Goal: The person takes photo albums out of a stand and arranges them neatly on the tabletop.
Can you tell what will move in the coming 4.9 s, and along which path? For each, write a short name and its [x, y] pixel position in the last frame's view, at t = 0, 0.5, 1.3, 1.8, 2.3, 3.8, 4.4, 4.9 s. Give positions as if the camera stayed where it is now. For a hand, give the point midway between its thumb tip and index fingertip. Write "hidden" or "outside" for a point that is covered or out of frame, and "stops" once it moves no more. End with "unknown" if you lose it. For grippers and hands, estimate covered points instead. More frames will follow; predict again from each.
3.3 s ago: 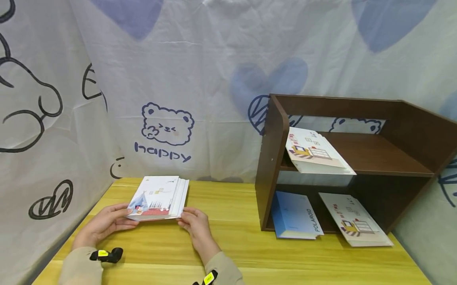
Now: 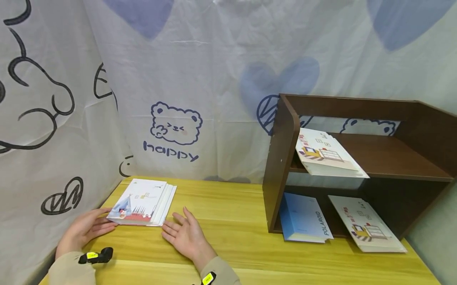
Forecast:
left hand: [116, 205] [110, 204] [106, 198] [106, 188] [113, 178] [133, 164] [141, 162] [154, 163]
right hand: [180, 207] [181, 208] [189, 201] [200, 193] [205, 188] [207, 181] [216, 177] [225, 178]

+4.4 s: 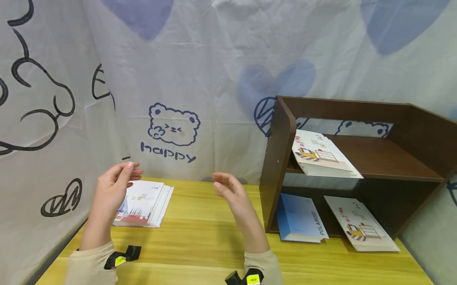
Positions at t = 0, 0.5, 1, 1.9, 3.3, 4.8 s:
left hand: [139, 163] [152, 163] [159, 161] [175, 157] [206, 159] [258, 168]
right hand: [214, 177] [223, 178] [233, 182] [256, 186] [303, 182] [345, 177]

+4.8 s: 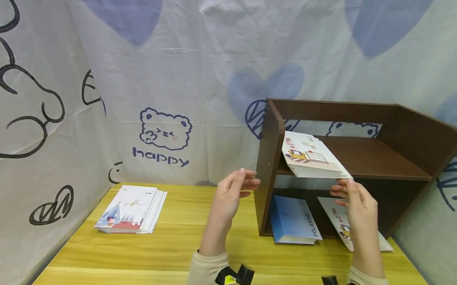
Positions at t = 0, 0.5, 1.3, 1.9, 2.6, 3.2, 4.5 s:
left hand: [248, 171] [266, 177] [280, 172] [283, 174] [284, 175] [286, 176] [292, 181]
right hand: [335, 178] [342, 177] [345, 176] [350, 176] [350, 181] [347, 179] [349, 188]

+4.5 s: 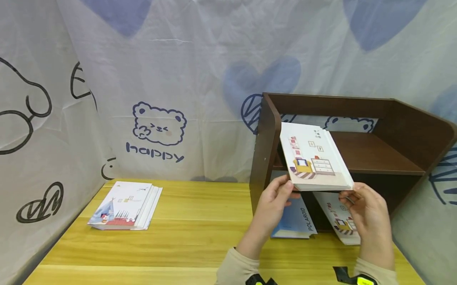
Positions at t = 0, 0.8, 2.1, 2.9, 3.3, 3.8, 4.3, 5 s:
white photo album with yellow armchair cover: [313, 157] [314, 163] [315, 166] [314, 169] [314, 171] [314, 172] [313, 174] [304, 175]
left hand: [288, 178] [287, 180] [286, 184] [284, 187] [281, 187] [280, 187] [278, 189] [267, 190]
right hand: [344, 184] [344, 184] [336, 185] [328, 190] [322, 193] [322, 194] [320, 194] [310, 191]

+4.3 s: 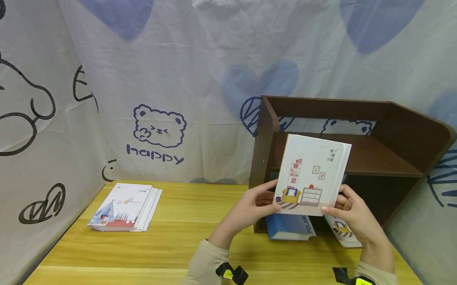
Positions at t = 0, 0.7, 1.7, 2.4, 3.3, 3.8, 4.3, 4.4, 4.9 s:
white photo album with yellow armchair cover: [311, 175] [302, 176] [284, 177] [272, 177] [253, 169] [246, 168] [241, 170] [241, 171] [237, 173]
left hand: [276, 190] [265, 191] [251, 195] [239, 195] [225, 187] [220, 187] [218, 191] [218, 191] [213, 192]
right hand: [318, 195] [308, 192] [294, 193] [286, 194] [273, 188] [266, 187] [262, 188] stops

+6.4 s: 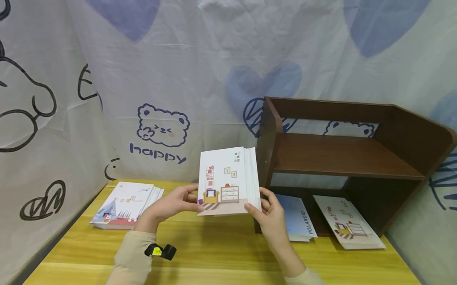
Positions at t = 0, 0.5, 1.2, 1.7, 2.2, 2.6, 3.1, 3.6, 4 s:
white photo album with yellow armchair cover: [228, 181] [225, 185] [219, 191] [218, 192] [216, 195] [215, 196] [213, 198] [211, 199] [209, 201]
left hand: [206, 195] [205, 197] [198, 202] [197, 203] [195, 204] [195, 205] [192, 207] stops
right hand: [248, 193] [245, 196] [239, 200] [237, 202] [235, 203] [235, 203] [236, 205] stops

